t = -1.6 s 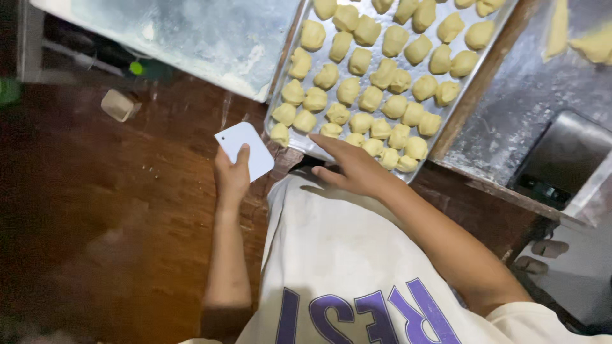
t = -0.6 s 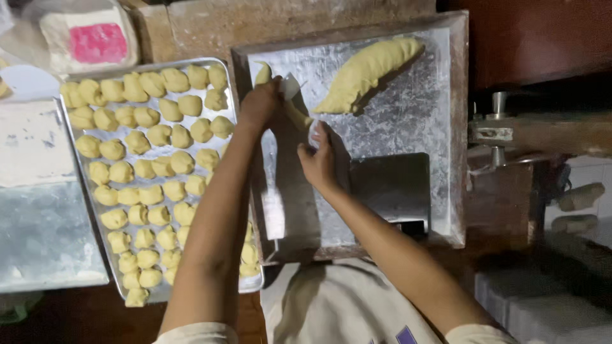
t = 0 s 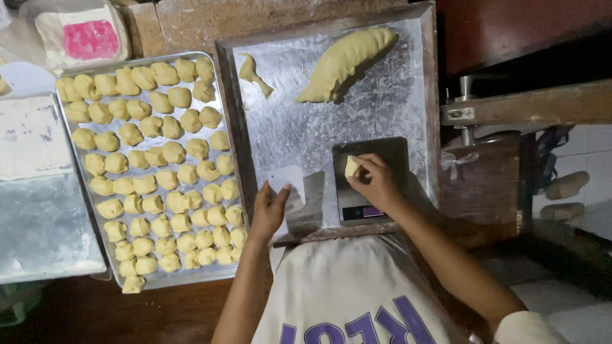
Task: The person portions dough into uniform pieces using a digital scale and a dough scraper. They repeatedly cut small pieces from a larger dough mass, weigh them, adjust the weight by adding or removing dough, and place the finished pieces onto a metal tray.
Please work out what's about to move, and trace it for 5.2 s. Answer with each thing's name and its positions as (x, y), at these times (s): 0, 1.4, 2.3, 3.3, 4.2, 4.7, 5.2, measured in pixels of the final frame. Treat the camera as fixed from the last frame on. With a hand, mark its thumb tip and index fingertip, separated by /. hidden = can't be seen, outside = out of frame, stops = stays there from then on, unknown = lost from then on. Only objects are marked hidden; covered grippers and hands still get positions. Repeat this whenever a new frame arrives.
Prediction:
white plastic dough scraper: (283, 186) hidden (307, 186) (319, 161) (218, 271) outside outside
small yellow dough portion: (352, 166) (359, 168) (359, 168) (358, 153) (335, 166) (158, 284) (157, 278)
left hand: (283, 190)/(283, 184) (338, 109)/(347, 89) (304, 195)/(302, 187) (316, 171)/(314, 166) (214, 276)/(213, 262) outside outside
right hand: (343, 186)/(349, 163) (367, 124)/(367, 125) (388, 158)/(392, 144) (363, 148)/(361, 147) (338, 164)/(336, 165) (143, 300)/(140, 283) (150, 293)/(140, 286)

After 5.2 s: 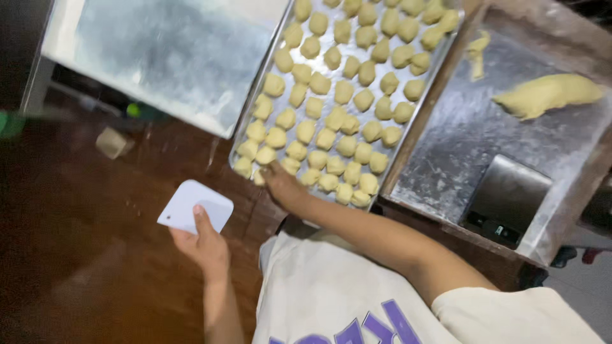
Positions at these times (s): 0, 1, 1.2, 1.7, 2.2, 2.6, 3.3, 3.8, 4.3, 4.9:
white plastic dough scraper: (196, 208) (346, 217) (375, 215) (443, 166) (594, 130) (545, 142) (482, 157) (471, 171) (478, 166) (482, 164)
irregular yellow dough piece: (476, 53) (481, 64) (478, 73) (500, 186) (510, 193) (510, 193) (522, 189) (522, 191) (519, 188) (515, 182)
left hand: (205, 205)/(185, 202) (352, 215)/(333, 213) (381, 220)/(362, 211) (452, 162)/(434, 148) (594, 138)/(584, 136) (550, 125)/(560, 119) (482, 165)/(473, 152) (471, 179)/(466, 168) (477, 174)/(471, 163) (481, 173)/(475, 162)
right hand: (270, 185)/(264, 173) (485, 62)/(479, 60) (477, 86)/(479, 73) (518, 183)/(508, 175) (552, 126)/(549, 127) (514, 131)/(510, 130) (521, 195)/(542, 175) (543, 197)/(546, 187) (523, 196)/(525, 189) (527, 181)/(525, 177)

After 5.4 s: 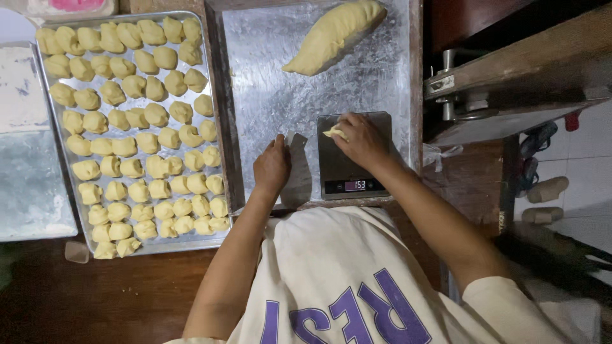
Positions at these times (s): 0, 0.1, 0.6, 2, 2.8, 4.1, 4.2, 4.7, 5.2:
white plastic dough scraper: (288, 140) (287, 139) (286, 137) (154, 256) (114, 311) hidden hidden outside (356, 25)
irregular yellow dough piece: (336, 133) (339, 135) (353, 147) (224, 212) (143, 249) hidden hidden hidden hidden
long yellow dough strip: hidden hidden hidden hidden hidden hidden hidden (375, 53) (358, 50)
left hand: (286, 148)/(282, 139) (286, 148)/(281, 139) (285, 149)/(281, 141) (153, 253)/(139, 254) (111, 311)/(106, 305) (366, 12)/(364, 5) (367, 6)/outside (372, 15)/(376, 7) (340, 37)/(343, 29)
right hand: (335, 135)/(337, 127) (345, 139)/(338, 122) (359, 144)/(353, 135) (217, 231)/(214, 207) (131, 271)/(136, 246) (394, 12)/(388, 18) (388, 22)/(386, 20) (372, 50)/(377, 44) (363, 57)/(365, 46)

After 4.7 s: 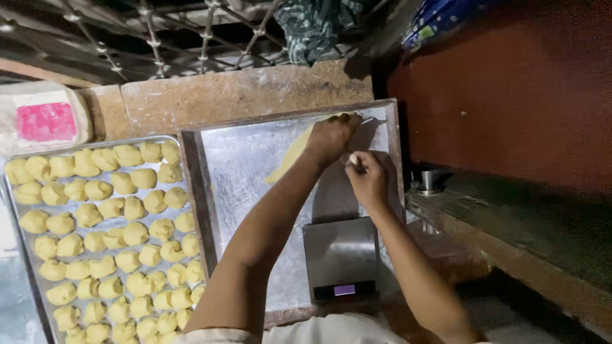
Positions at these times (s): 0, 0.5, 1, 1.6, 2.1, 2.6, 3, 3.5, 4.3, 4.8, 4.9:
white plastic dough scraper: (365, 121) (333, 147) (314, 159) (324, 155) (186, 319) (261, 258) (281, 252) (271, 298) (343, 277) (353, 249) (332, 271)
long yellow dough strip: (354, 160) (337, 154) (342, 214) (348, 264) (252, 214) stops
small yellow dough portion: hidden hidden hidden hidden hidden hidden (276, 283) (328, 292) (336, 296) stops
left hand: (348, 135)/(352, 126) (318, 158)/(321, 150) (304, 171)/(305, 167) (314, 175)/(312, 167) (185, 318)/(187, 311) (252, 268)/(256, 258) (275, 260)/(281, 245) (272, 303)/(271, 284) (341, 284)/(335, 275) (343, 267)/(345, 253) (330, 275)/(323, 259)
right hand: (351, 163)/(355, 158) (342, 166)/(344, 156) (340, 230)/(343, 218) (339, 274)/(338, 263) (257, 237)/(256, 237) (261, 291)/(285, 267) (272, 268)/(288, 255) (334, 282)/(347, 253) (355, 279)/(355, 266) (349, 301)/(356, 290) (356, 297)/(358, 285)

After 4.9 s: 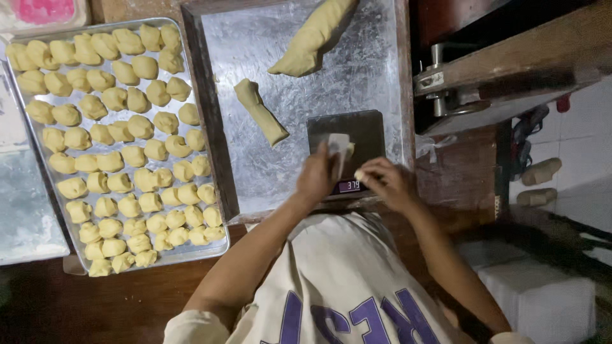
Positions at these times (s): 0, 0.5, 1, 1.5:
white plastic dough scraper: (338, 153) (272, 157) (324, 132) (188, 244)
small yellow dough portion: (350, 149) (350, 149) (325, 152) (212, 235)
tiny yellow dough scrap: (360, 175) (326, 79) (303, 89) (303, 89)
left hand: (335, 156)/(329, 143) (273, 157)/(269, 157) (329, 156)/(323, 148) (188, 242)/(187, 237)
right hand: (362, 175)/(364, 168) (329, 78)/(334, 69) (344, 154)/(352, 140) (246, 221)/(246, 200)

